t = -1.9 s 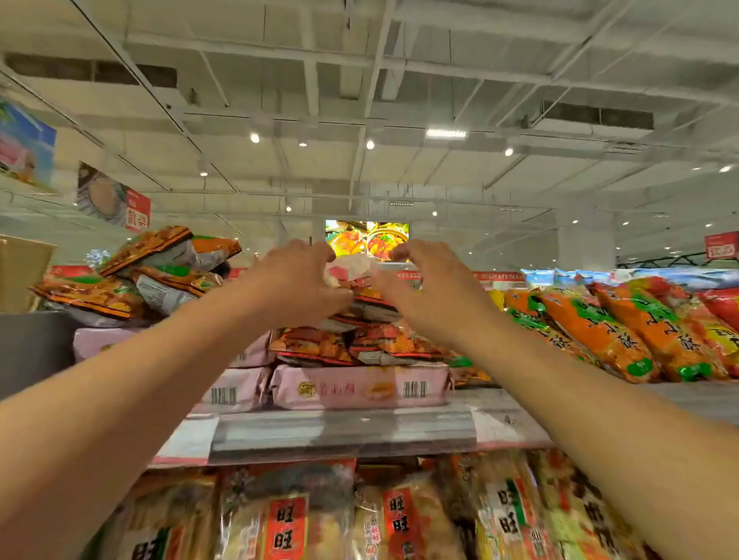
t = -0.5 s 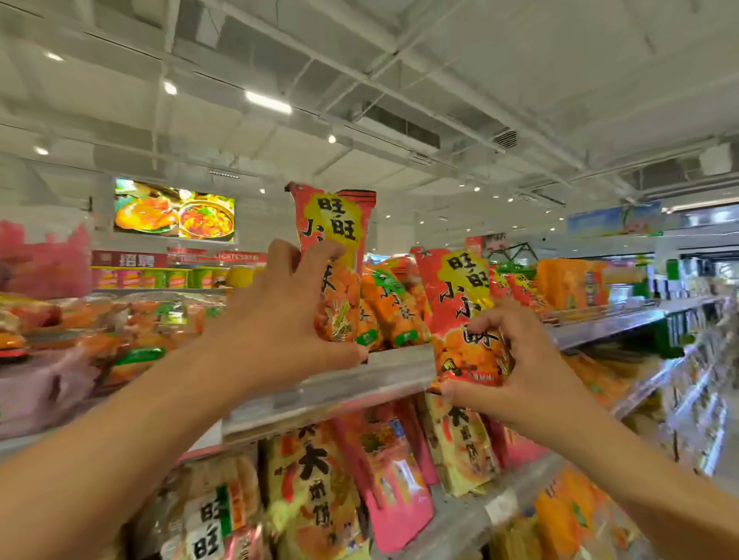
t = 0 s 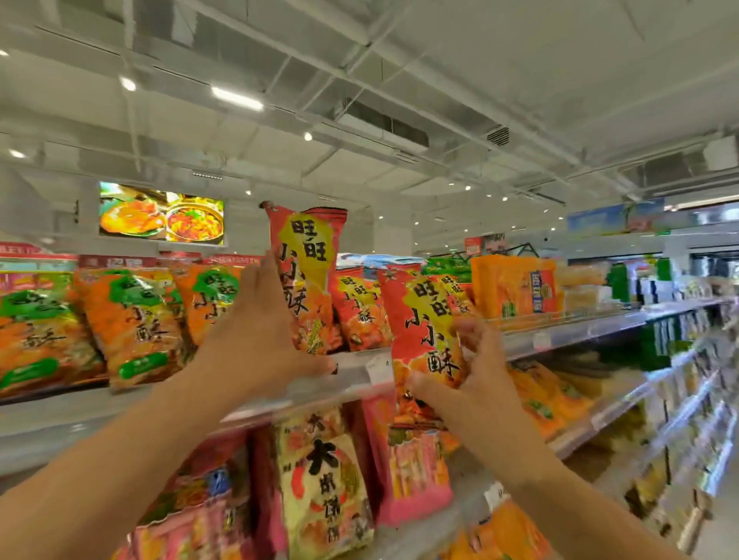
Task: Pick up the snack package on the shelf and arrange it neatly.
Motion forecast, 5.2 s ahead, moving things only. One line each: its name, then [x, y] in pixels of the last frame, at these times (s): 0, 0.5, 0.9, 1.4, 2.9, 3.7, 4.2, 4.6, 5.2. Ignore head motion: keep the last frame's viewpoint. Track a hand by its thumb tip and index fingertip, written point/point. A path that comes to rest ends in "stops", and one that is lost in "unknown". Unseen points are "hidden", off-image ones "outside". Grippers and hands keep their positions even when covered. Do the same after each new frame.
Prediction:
red and yellow snack bag: [304, 277] [318, 277] [310, 296] [337, 307] hidden hidden hidden hidden hidden
red and yellow snack bag: [425, 344] [382, 291] [357, 302] [374, 307] hidden hidden hidden hidden hidden
red and yellow snack bag: outside outside outside outside outside outside outside outside [398, 371]
left hand: [338, 366]/[273, 242] [347, 319]/[306, 259] [336, 316]/[278, 280] [363, 330]/[304, 293] unknown
right hand: [405, 374]/[446, 325] [371, 313]/[394, 283] [345, 321]/[366, 288] [370, 320]/[380, 293] outside unknown

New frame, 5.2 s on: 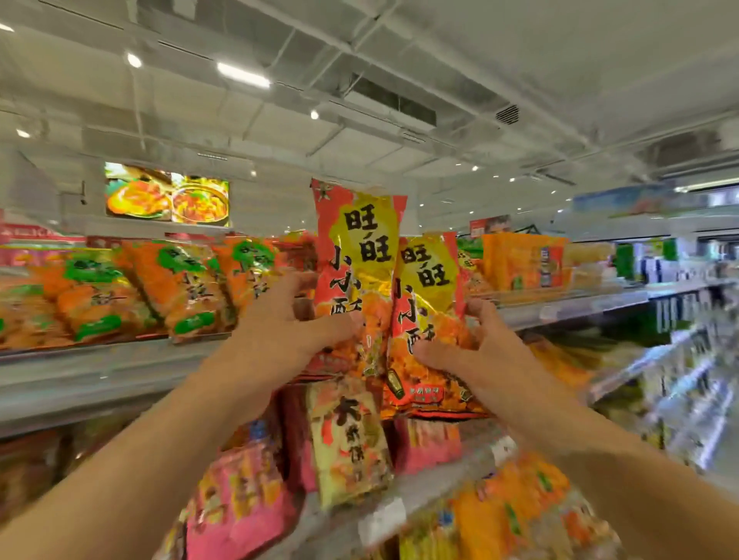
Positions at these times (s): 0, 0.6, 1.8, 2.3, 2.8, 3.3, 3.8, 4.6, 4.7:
red and yellow snack bag: [356, 275] [455, 220] [425, 272] stops
red and yellow snack bag: [427, 323] [525, 258] [447, 272] [449, 266] stops
left hand: [377, 333]/[340, 279] [473, 249]/[444, 226] [445, 292]/[427, 251] [386, 351]/[357, 324] [218, 439]/[196, 379] outside unknown
right hand: [414, 348]/[439, 299] [522, 281]/[520, 260] [457, 285]/[454, 278] [423, 337]/[403, 302] [320, 382]/[300, 351] outside outside unknown

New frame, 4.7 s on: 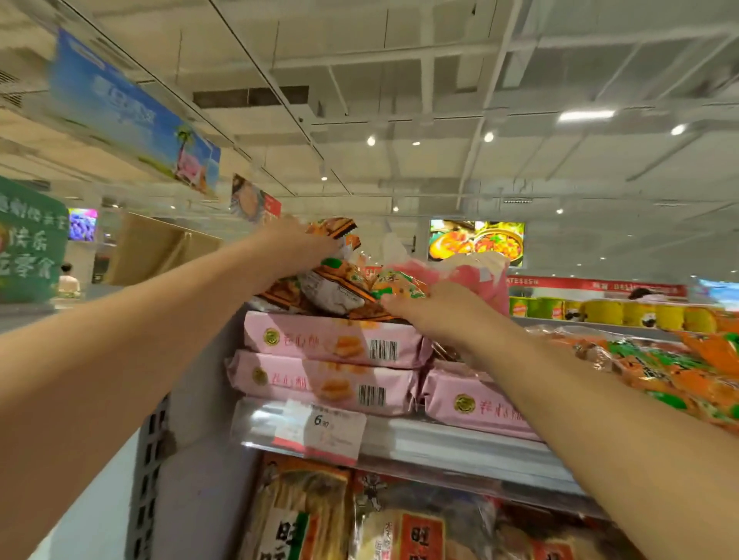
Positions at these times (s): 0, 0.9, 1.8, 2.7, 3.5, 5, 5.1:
orange and green snack bag: [329, 237] [424, 182] outside outside outside stops
orange and green snack bag: [396, 286] [492, 250] outside outside outside stops
left hand: [344, 239]/[305, 249] [444, 227]/[406, 146] outside outside outside [291, 242]/[254, 274] [297, 266]/[262, 285]
right hand: [382, 295]/[418, 312] [475, 296]/[496, 274] outside outside outside [357, 244]/[374, 274] [347, 245]/[365, 274]

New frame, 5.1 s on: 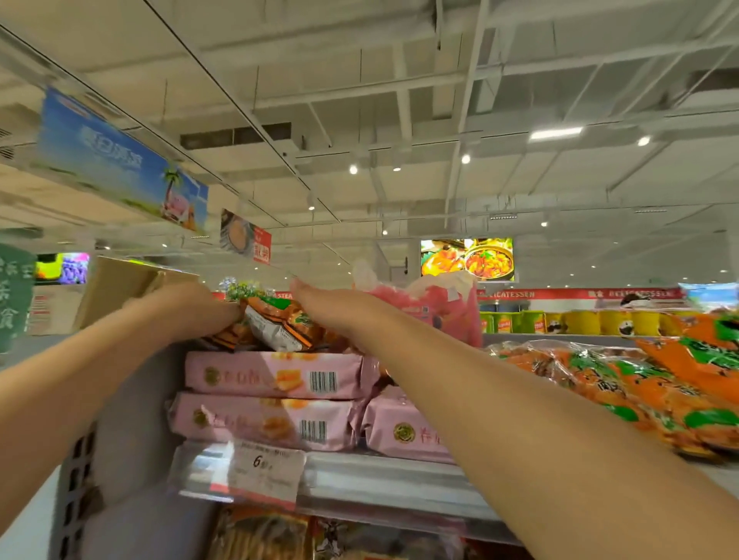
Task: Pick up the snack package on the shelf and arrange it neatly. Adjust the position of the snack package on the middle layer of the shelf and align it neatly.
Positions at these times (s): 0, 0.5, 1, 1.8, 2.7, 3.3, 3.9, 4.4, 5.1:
orange and green snack bag: [231, 333] [279, 307] [447, 309] [714, 364] [736, 401] outside outside outside outside
orange and green snack bag: [289, 324] [331, 314] [513, 298] outside outside outside outside outside outside
left hand: [247, 301]/[213, 322] [285, 298]/[263, 289] [468, 307]/[434, 305] outside/[730, 332] outside/[724, 341] outside outside outside outside
right hand: [289, 277]/[317, 303] [307, 276]/[322, 301] [498, 312]/[528, 278] outside outside outside outside outside outside

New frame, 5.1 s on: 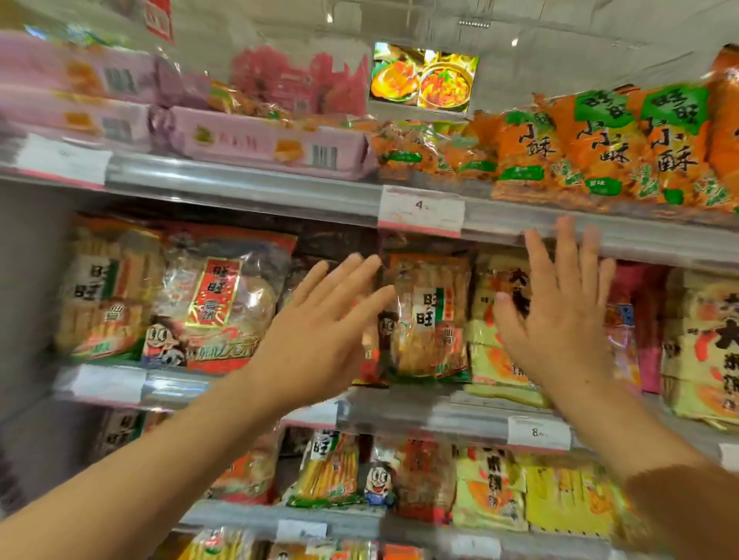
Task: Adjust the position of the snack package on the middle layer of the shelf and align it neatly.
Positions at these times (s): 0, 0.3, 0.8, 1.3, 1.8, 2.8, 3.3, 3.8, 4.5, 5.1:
red-trimmed snow rice cracker bag: [217, 298] [217, 298] [217, 298] [217, 298] [228, 298] [87, 295] [89, 312] [156, 319] [431, 313] [432, 313]
green-trimmed senbei rice cracker bag: [427, 314] [427, 314] [427, 314] [427, 314] [428, 313] [234, 290] [224, 295] stops
left hand: [350, 336]/[380, 287] [266, 423]/[262, 378] [251, 425]/[261, 375] [247, 408]/[258, 367] [224, 329]/[162, 322] [18, 336]/outside [1, 359]/outside [85, 370]/[57, 319] [402, 365]/[373, 300] [413, 351]/[388, 308]
right hand: [504, 296]/[532, 234] [378, 432]/[395, 375] [372, 424]/[383, 398] [378, 399]/[388, 380] [416, 339]/[456, 329] [229, 320]/[257, 310] [224, 324]/[241, 319] [143, 365]/[184, 339] [464, 350]/[479, 329] [463, 336]/[476, 319]

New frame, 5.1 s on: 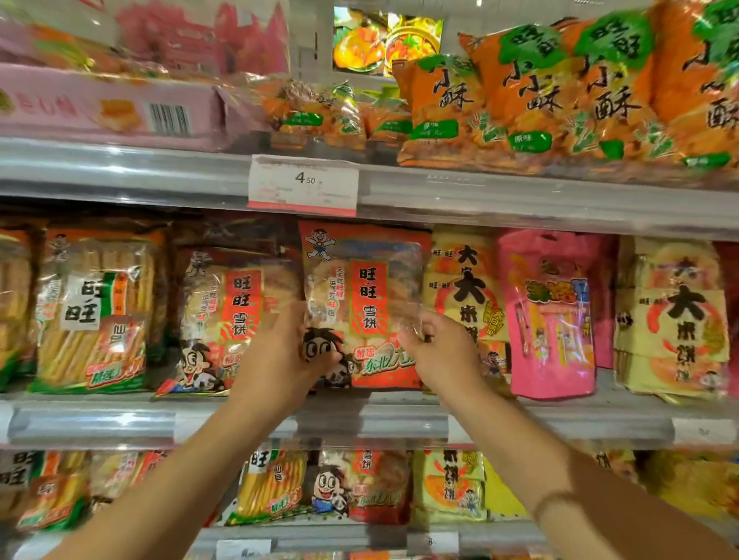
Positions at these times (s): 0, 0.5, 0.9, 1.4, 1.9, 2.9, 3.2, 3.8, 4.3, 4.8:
red-trimmed snow rice cracker bag: [365, 305] [366, 309] [368, 305] [350, 310] stops
pink rice stick snack bag: [550, 314] [550, 314] [550, 314] [550, 314] [550, 314] [568, 305] [550, 307] [509, 306] [435, 301] [442, 307]
pale yellow big rice cracker pack: [674, 318] [674, 318] [674, 318] [674, 318] [674, 318] [668, 315] [655, 313] [615, 308] [563, 309] [550, 313]
left hand: [338, 351]/[308, 305] [337, 372]/[366, 299] [360, 375]/[372, 317] [478, 427]/[466, 392] [580, 430]/[532, 377] [596, 362]/[560, 373] [583, 370]/[530, 352] [529, 366]/[510, 362] [445, 353]/[409, 340] [453, 362]/[407, 331]
right hand: [398, 328]/[414, 307] [400, 343]/[431, 303] [401, 344]/[427, 304] [602, 421]/[605, 375] [701, 435]/[700, 386] [734, 381]/outside [687, 359]/[704, 343] [655, 352]/[665, 330] [579, 347]/[602, 324] [567, 336]/[590, 324]

